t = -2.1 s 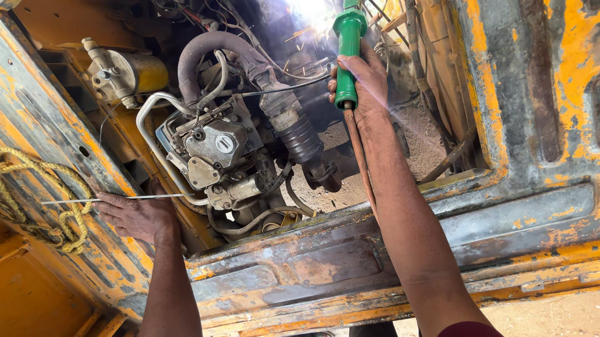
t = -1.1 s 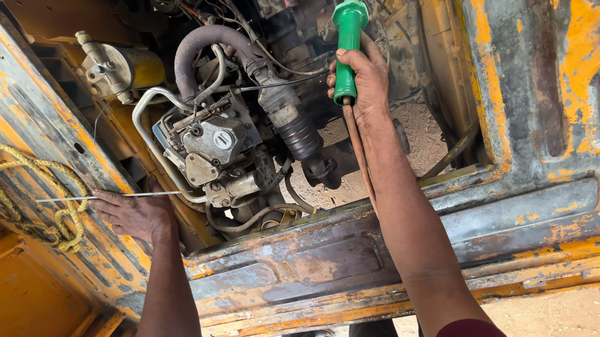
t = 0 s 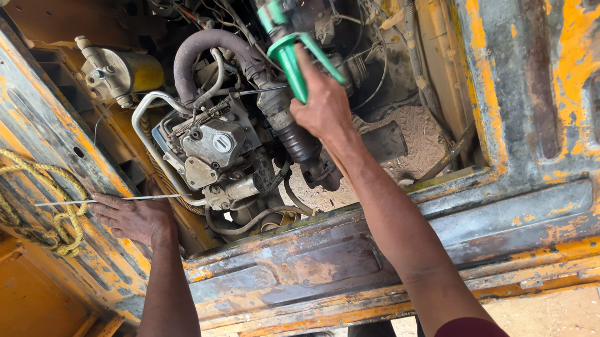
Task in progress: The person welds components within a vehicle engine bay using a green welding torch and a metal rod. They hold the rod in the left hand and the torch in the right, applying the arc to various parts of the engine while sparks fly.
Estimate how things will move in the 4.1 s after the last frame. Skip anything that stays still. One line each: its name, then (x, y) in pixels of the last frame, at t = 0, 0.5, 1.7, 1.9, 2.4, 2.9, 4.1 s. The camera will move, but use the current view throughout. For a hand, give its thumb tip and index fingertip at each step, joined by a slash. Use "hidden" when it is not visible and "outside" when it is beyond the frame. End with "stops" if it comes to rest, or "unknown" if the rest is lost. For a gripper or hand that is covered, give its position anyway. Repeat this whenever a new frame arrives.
green welding torch: (289, 56) (335, 48) (335, 47) (335, 46) (337, 44) (339, 44) (268, 81)
thin metal welding rod: (112, 200) (115, 199) (115, 201) (117, 202) (119, 200) (120, 200) (158, 201)
left hand: (156, 181)/(90, 198) (156, 181)/(92, 199) (158, 182)/(93, 201) (159, 182)/(95, 201) (163, 185)/(98, 200) (163, 184)/(98, 199) (173, 201)/(130, 204)
right hand: (298, 97)/(306, 39) (324, 68)/(349, 33) (324, 67)/(345, 32) (323, 66)/(345, 32) (326, 61)/(343, 29) (330, 57)/(343, 31) (300, 112)/(269, 77)

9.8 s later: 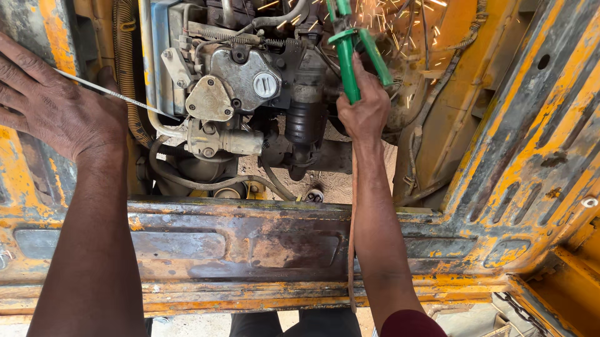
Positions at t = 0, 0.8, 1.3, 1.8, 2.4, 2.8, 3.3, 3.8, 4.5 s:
green welding torch: (345, 51) (345, 50) (349, 48) (362, 5) (360, 7) (356, 11) (352, 14) (357, 16) (352, 12)
thin metal welding rod: (89, 84) (83, 82) (80, 78) (69, 75) (70, 77) (75, 77) (86, 81) (88, 77) (81, 75)
left hand: (102, 88)/(0, 53) (114, 87)/outside (91, 99)/outside (81, 91)/outside (82, 100)/outside (88, 90)/outside (120, 83)/outside (94, 99)/(3, 47) (86, 97)/outside
right hand: (348, 93)/(358, 52) (346, 95)/(357, 53) (347, 95)/(367, 52) (370, 47)/outside (361, 28)/outside (357, 26)/outside (351, 19)/(359, 19) (358, 12)/(363, 17) (353, 16)/(363, 13)

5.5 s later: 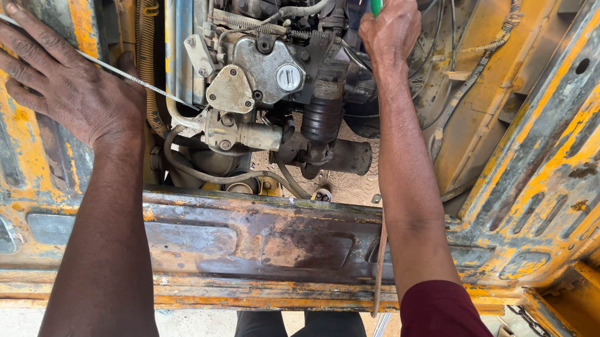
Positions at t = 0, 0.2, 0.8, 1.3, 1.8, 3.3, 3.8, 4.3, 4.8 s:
green welding torch: (376, 7) (377, 5) (375, 7) (376, 5) (421, 24) (408, 3) (402, 4) stops
thin metal welding rod: (98, 62) (97, 61) (98, 63) (92, 60) (69, 57) (50, 38) (44, 37) (37, 32) (40, 32)
left hand: (129, 79)/(14, 26) (129, 76)/(16, 27) (127, 75)/(13, 25) (116, 71)/(8, 25) (91, 70)/outside (135, 58)/(6, 3) (131, 59)/outside (123, 62)/outside (127, 57)/outside
right hand: (375, 14)/(383, 12) (374, 14)/(382, 11) (374, 16)/(381, 10) (374, 15)/(384, 1) (404, 41)/(442, 16) (389, 14)/(424, 1) (390, 9)/outside stops

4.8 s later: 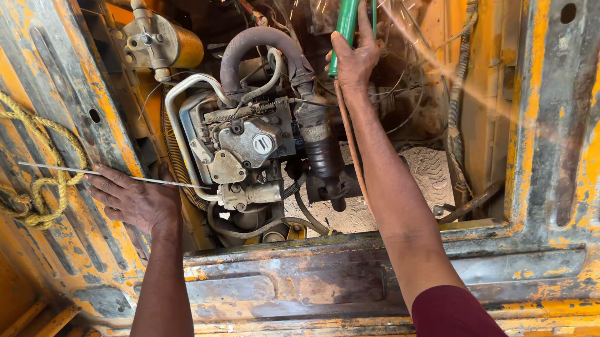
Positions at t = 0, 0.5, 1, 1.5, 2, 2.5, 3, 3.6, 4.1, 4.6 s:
green welding torch: (347, 22) (348, 22) (349, 18) (348, 16) (346, 20) (345, 21) (345, 22) (358, 50) (367, 49) (369, 53)
right hand: (335, 35)/(364, 2) (336, 35)/(365, 2) (336, 33)/(363, 1) (335, 38)/(364, 4) (335, 42)/(360, 7) (335, 41)/(360, 8) (334, 42)/(360, 8) (349, 67)/(369, 38) (359, 65)/(377, 43) (367, 66)/(364, 56)

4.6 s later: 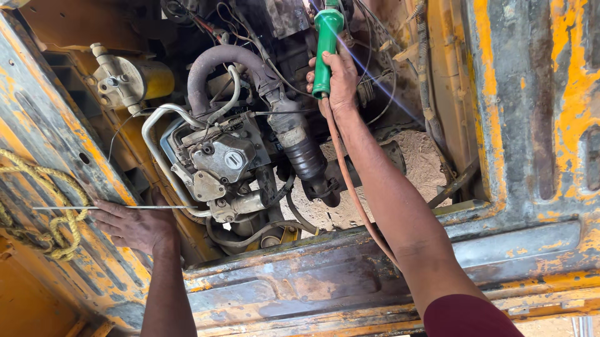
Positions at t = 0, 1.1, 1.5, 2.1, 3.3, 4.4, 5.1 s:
right hand: (326, 55)/(324, 45) (330, 57)/(338, 31) (330, 56)/(334, 30) (329, 58)/(334, 31) (328, 61)/(332, 35) (328, 61)/(335, 32) (325, 60)/(330, 38)

